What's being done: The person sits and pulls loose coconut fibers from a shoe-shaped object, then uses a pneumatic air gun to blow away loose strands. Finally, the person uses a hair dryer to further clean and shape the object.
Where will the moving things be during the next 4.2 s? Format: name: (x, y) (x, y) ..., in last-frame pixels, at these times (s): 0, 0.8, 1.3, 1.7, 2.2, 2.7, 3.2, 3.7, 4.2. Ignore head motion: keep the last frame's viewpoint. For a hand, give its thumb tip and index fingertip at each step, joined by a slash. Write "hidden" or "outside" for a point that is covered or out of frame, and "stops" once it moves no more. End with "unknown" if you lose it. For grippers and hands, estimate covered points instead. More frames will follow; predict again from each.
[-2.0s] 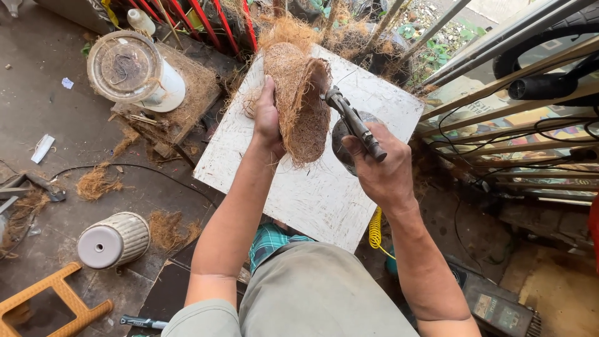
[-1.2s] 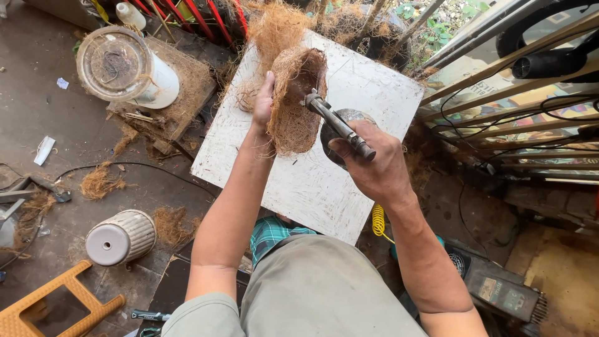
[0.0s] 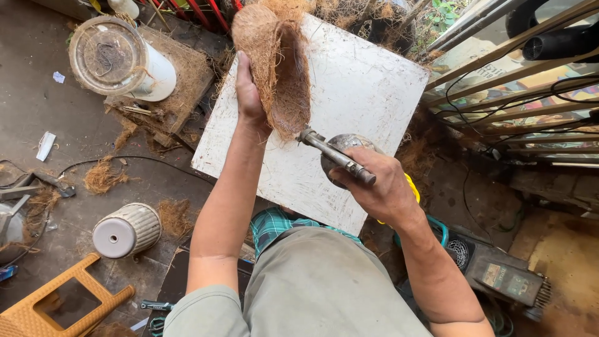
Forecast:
brown coconut fiber shoe: (276, 67) (233, 55) (229, 57) (236, 63) (226, 64) (223, 82) (331, 150) (349, 166) (349, 166)
metal pneumatic spray gun with canister: (340, 157) (343, 158) (338, 153) (337, 140) (332, 137) (331, 169) (403, 191) (485, 192) (557, 250)
left hand: (237, 56)/(248, 46) (224, 67)/(230, 46) (240, 77)/(213, 56) (251, 91)/(225, 67) (246, 94)/(222, 68) (224, 88)/(226, 75) (321, 151)/(320, 150) (315, 160)/(301, 151) (567, 274)/outside
right hand: (333, 172)/(340, 166) (332, 165)/(338, 162) (329, 163)/(338, 161) (329, 144)/(340, 144) (320, 143)/(331, 137) (326, 174)/(331, 168) (410, 198)/(409, 190) (542, 209)/(495, 189) (595, 244)/(525, 236)

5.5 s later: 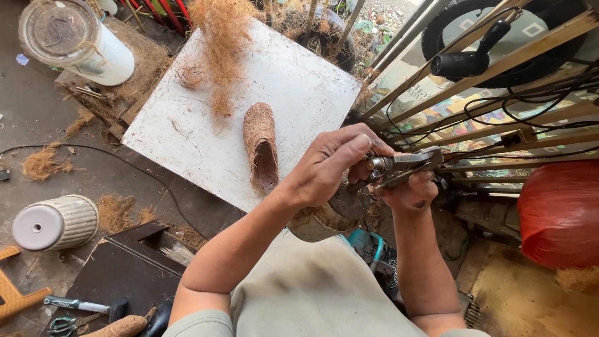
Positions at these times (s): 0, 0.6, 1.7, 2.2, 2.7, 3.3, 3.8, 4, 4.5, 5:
brown coconut fiber shoe: (260, 146) (260, 146) (260, 146) (260, 146) (259, 144) (268, 136) (265, 105) (272, 107) stops
metal pneumatic spray gun with canister: (379, 174) (385, 173) (383, 149) (360, 150) (335, 182) (335, 178) (326, 154) (328, 152) (335, 148) (330, 143)
left hand: (367, 137)/(390, 154) (379, 159)/(389, 151) (363, 138)/(363, 131) (223, 133)/(233, 134) (252, 128)/(238, 135) (257, 132)/(250, 126) (268, 127)/(246, 111) (273, 132)/(250, 116) (269, 133)/(254, 123) (260, 133)/(246, 125)
right hand: (429, 169)/(392, 160) (427, 169)/(387, 160) (408, 163)/(376, 148) (372, 160)/(367, 146) (337, 187)/(335, 186) (333, 181)/(333, 179) (325, 160)/(328, 155) (327, 156)/(328, 154) (334, 152)/(337, 162) (327, 147)/(334, 160)

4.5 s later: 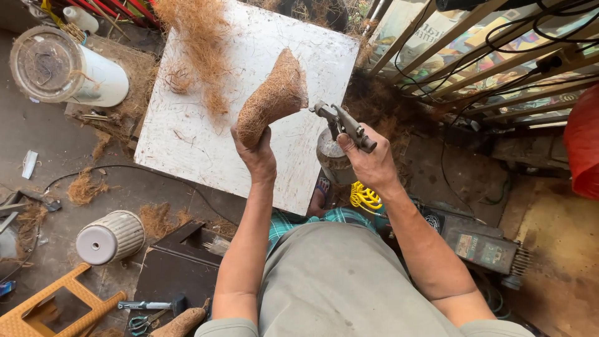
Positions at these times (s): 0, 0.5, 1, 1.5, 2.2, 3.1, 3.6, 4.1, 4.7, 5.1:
brown coconut fiber shoe: (273, 97) (268, 102) (255, 115) (250, 112) (249, 114) (260, 121) (272, 129) (265, 125) (264, 129) (264, 123)
metal pneumatic spray gun with canister: (341, 129) (333, 126) (342, 111) (330, 134) (352, 138) (350, 146) (350, 150) (359, 149) (356, 147) (363, 144)
left hand: (270, 126)/(252, 119) (260, 128)/(244, 123) (260, 131)/(245, 126) (249, 122)/(227, 122) (234, 131)/(221, 129) (240, 138)/(227, 125) (239, 129)/(237, 121) (237, 133)/(234, 119) (232, 137)/(229, 124) (231, 137)/(233, 121)
right hand: (340, 135)/(345, 144) (330, 132)/(341, 144) (339, 114)/(348, 127) (322, 144)/(327, 137) (347, 144)/(351, 138) (345, 156)/(350, 154) (346, 161)/(351, 154) (356, 159)/(357, 152) (352, 157)/(355, 151) (360, 152)/(363, 147)

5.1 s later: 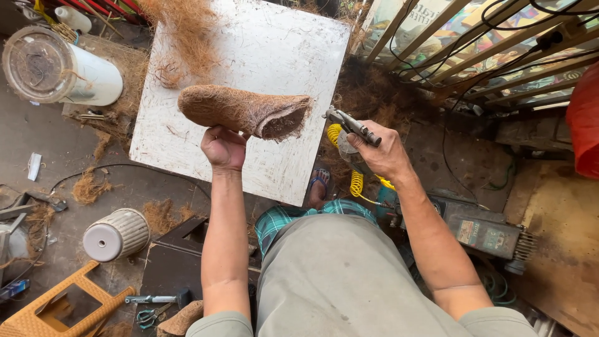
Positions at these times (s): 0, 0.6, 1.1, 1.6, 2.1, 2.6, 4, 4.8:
brown coconut fiber shoe: (245, 110) (249, 98) (262, 116) (277, 109) (288, 84) (283, 75) (287, 62) (286, 69)
metal pneumatic spray gun with canister: (351, 129) (354, 128) (345, 142) (337, 137) (332, 136) (335, 134) (331, 130) (327, 128)
left hand: (220, 128)/(221, 112) (233, 119)/(232, 111) (244, 139)/(231, 149) (248, 131)/(242, 127) (262, 110)/(252, 107) (260, 103)/(263, 104) (265, 112)/(273, 92) (266, 112)/(276, 95)
right hand: (347, 137)/(351, 132) (350, 134)/(353, 127) (341, 148)/(345, 140) (332, 140)/(335, 135) (327, 141)/(334, 138) (331, 140)/(336, 136) (325, 138)/(327, 131) (321, 132)/(325, 135)

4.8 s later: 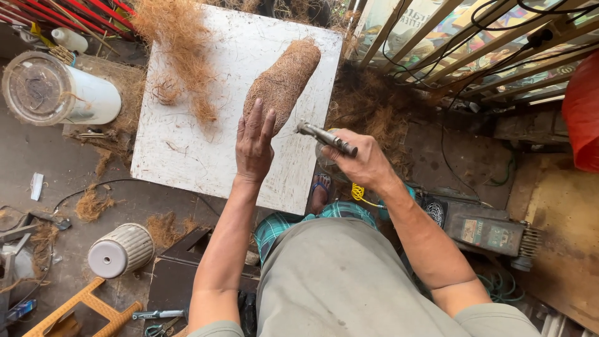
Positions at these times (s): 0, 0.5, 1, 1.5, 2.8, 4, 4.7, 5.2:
brown coconut fiber shoe: (283, 84) (290, 87) (289, 93) (289, 94) (286, 98) (261, 112) (186, 146) (186, 146)
metal pneumatic spray gun with canister: (327, 141) (363, 103) (372, 85) (346, 110) (328, 150) (397, 69) outside outside
left hand: (265, 127)/(274, 111) (273, 135)/(279, 123) (274, 142)/(280, 132) (282, 137)/(287, 128) (277, 113)/(261, 113) (249, 144)/(241, 137) (229, 135)/(210, 127) (224, 113)/(230, 92)
right hand: (320, 146)/(325, 148) (355, 108)/(368, 121) (363, 85)/(378, 101) (341, 119)/(353, 124) (320, 159)/(323, 146) (407, 61)/(406, 66) outside outside

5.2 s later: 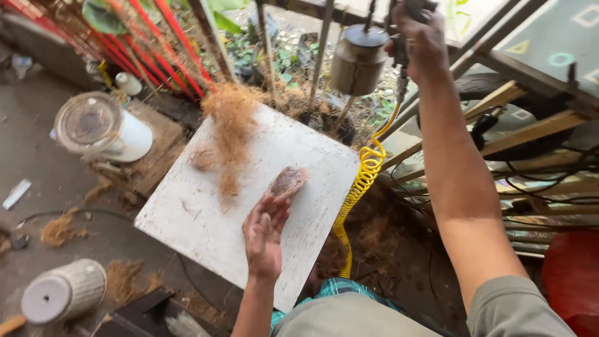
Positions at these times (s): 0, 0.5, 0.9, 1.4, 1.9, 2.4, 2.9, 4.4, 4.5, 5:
metal pneumatic spray gun with canister: (367, 49) (357, 65) stops
left hand: (264, 216)/(271, 196) (221, 177)/(263, 148) (258, 225)/(299, 191) (254, 268)/(260, 212) (183, 259)/(237, 197) (192, 294)/(233, 201) (271, 218)/(290, 187) (251, 213)/(277, 162) (321, 245)/(322, 199) (307, 221)/(304, 198)
right hand: (392, 8)/(395, 11) (356, 145)/(378, 112) (290, 225)/(306, 160) (260, 310)/(227, 201) (283, 194)/(288, 147) (303, 194)/(278, 219) (250, 259)/(258, 189) (322, 161)/(302, 146) (330, 168)/(292, 153) (490, 143)/(468, 138)

